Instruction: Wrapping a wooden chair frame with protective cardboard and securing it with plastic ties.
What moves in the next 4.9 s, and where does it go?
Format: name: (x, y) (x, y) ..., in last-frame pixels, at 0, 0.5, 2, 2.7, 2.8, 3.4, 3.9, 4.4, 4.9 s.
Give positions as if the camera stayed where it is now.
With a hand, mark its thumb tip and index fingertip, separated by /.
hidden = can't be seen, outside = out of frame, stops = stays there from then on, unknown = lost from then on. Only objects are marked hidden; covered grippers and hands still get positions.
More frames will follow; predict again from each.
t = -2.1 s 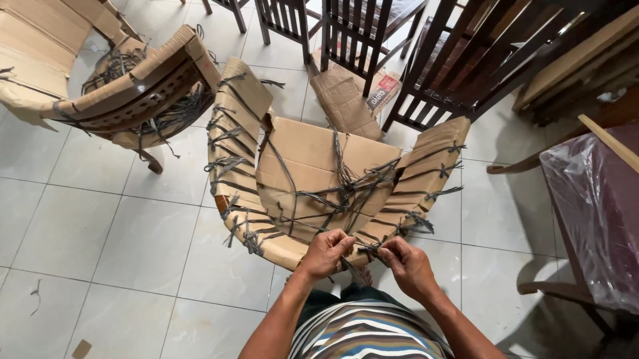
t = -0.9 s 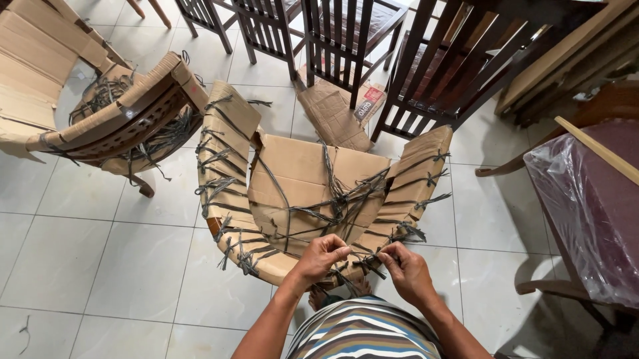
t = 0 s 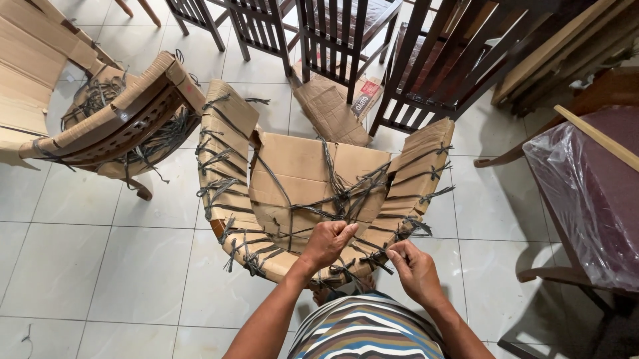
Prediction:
black plastic raffia tie: (371, 244) (393, 252) (385, 208) (381, 204) (383, 206) (389, 189) (429, 186) (430, 186) (438, 172)
left hand: (357, 225)/(336, 241) (342, 231)/(338, 239) (386, 201)/(385, 207) (386, 203)/(386, 209) (385, 204)/(386, 206) (367, 167)/(372, 170) (399, 160)/(403, 165) (411, 164)/(413, 170) (436, 173)/(437, 171)
right hand: (390, 252)/(389, 257) (438, 256)/(436, 256) (411, 219)/(411, 223) (453, 236)/(454, 243) (432, 230)/(432, 237) (431, 207)/(431, 216) (453, 176)/(451, 183) (454, 176)/(454, 185) (447, 167)/(448, 176)

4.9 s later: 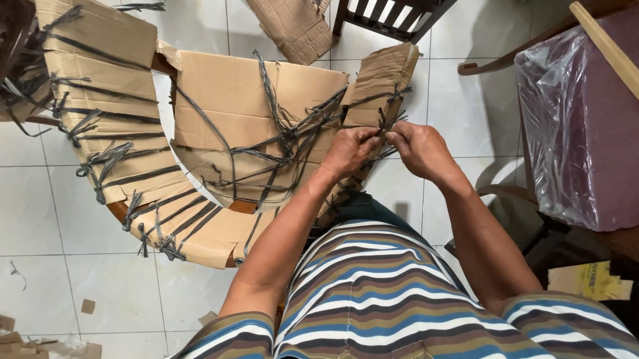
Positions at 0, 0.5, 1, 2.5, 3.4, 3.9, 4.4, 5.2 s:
black plastic raffia tie: (382, 138) (369, 128) (366, 127) (375, 131) (367, 127) (373, 134) (378, 149) (371, 143)
left hand: (380, 138)/(383, 132) (374, 130)/(375, 132) (370, 125)/(370, 127) (377, 142)/(382, 142) (341, 128)/(344, 125) (347, 139)/(337, 145) (376, 148)/(375, 149) (377, 145)/(369, 154)
right hand: (392, 134)/(393, 143) (402, 144)/(398, 128) (392, 148)/(397, 138) (382, 121)/(380, 129) (392, 131)/(393, 146) (406, 132)/(403, 145) (386, 150)/(384, 153) (379, 141)/(376, 141)

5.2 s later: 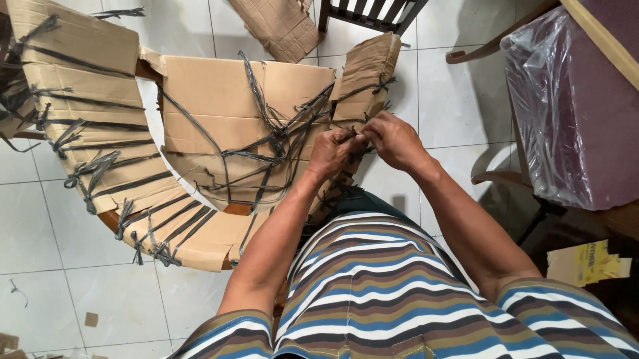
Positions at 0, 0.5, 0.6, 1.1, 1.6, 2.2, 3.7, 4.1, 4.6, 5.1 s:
black plastic raffia tie: (359, 136) (357, 130) (358, 130) (353, 121) (349, 122) (350, 143) (363, 136) (359, 130) (352, 129) (354, 131)
left hand: (365, 137)/(358, 147) (365, 131)/(362, 141) (363, 130)/(359, 140) (356, 123)/(353, 134) (354, 118)/(351, 132) (345, 150)/(345, 142) (360, 139)/(363, 128) (363, 143)/(369, 133) (366, 140)/(368, 133) (361, 134)/(359, 128)
right hand: (367, 133)/(365, 134) (364, 134)/(364, 127) (363, 136)/(364, 135) (364, 136)/(361, 135) (359, 139)/(359, 141) (359, 143)/(360, 148) (367, 137)/(371, 140) (359, 129)/(365, 133) (350, 126)/(350, 127) (357, 134)/(354, 133)

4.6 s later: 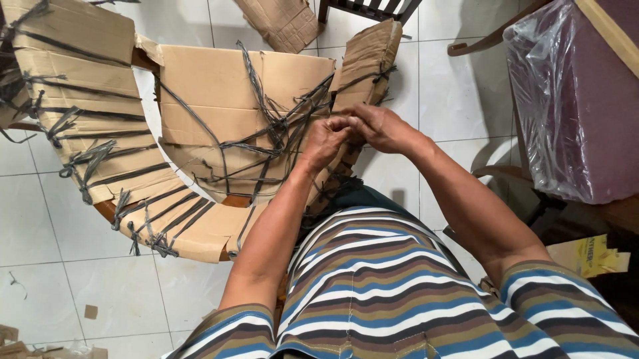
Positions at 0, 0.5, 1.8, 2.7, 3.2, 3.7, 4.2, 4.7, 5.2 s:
black plastic raffia tie: (350, 120) (352, 122) (355, 130) (354, 129) (354, 127) (356, 132) (343, 124) (334, 119) (330, 118)
left hand: (364, 131)/(366, 124) (359, 125)/(357, 120) (357, 128)/(353, 125) (356, 130)/(351, 124) (356, 127)/(351, 125) (351, 124)/(349, 120) (335, 114)/(333, 113) (328, 120)/(324, 117) (326, 120)/(323, 115)
right hand: (348, 117)/(348, 118) (355, 125)/(352, 125) (360, 135)/(361, 135) (361, 135)/(360, 135) (361, 124)/(361, 127) (370, 111)/(368, 96) (352, 130)/(351, 128) (342, 118)/(339, 116) (337, 111)/(334, 111)

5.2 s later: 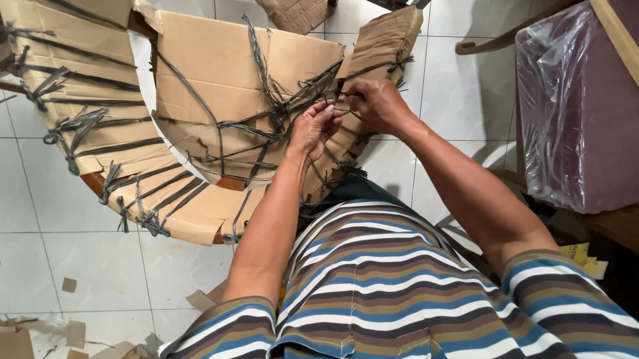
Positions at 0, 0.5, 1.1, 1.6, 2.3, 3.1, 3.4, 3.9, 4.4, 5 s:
black plastic raffia tie: (339, 105) (348, 113) (358, 119) (363, 113) (353, 106) (353, 108) stops
left hand: (335, 107)/(331, 101) (349, 122)/(352, 116) (345, 119)/(346, 121) (365, 120)/(364, 109) (358, 104)/(355, 103) (354, 114)/(338, 103) (353, 115)/(333, 100) (352, 116)/(331, 101) (350, 114)/(332, 97) (349, 113)/(340, 99)
right hand: (349, 99)/(346, 98) (347, 106)/(346, 105) (374, 114)/(374, 112) (365, 109)/(366, 105) (359, 110)/(353, 106) (356, 110)/(357, 112) (358, 109)/(360, 112) (357, 109)/(361, 112) (356, 108)/(353, 107) (358, 114)/(355, 112)

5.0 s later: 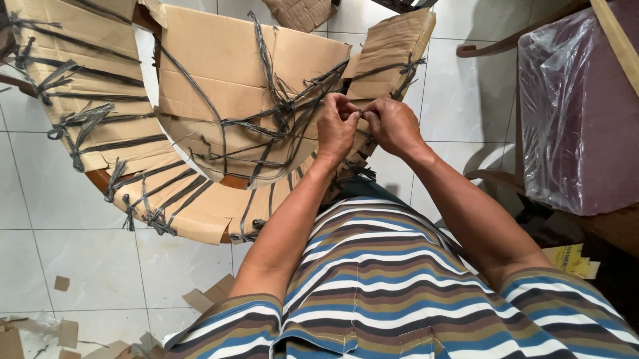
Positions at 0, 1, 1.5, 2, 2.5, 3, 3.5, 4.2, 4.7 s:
black plastic raffia tie: (361, 113) (362, 115) (363, 116) (370, 124) (370, 130) stops
left hand: (358, 114)/(349, 100) (359, 115)/(358, 119) (359, 116)/(357, 119) (365, 122)/(366, 122) (357, 128)/(358, 130) (350, 131)/(348, 123) (310, 159)/(309, 149) (172, 200)/(128, 214) (177, 207)/(127, 215)
right hand: (367, 115)/(364, 113) (367, 113)/(364, 113) (367, 114)/(364, 114) (382, 124)/(383, 127) (384, 129)/(384, 132) (395, 127)/(395, 127) (430, 121)/(430, 116) (368, 111)/(363, 99) (264, 147)/(261, 141)

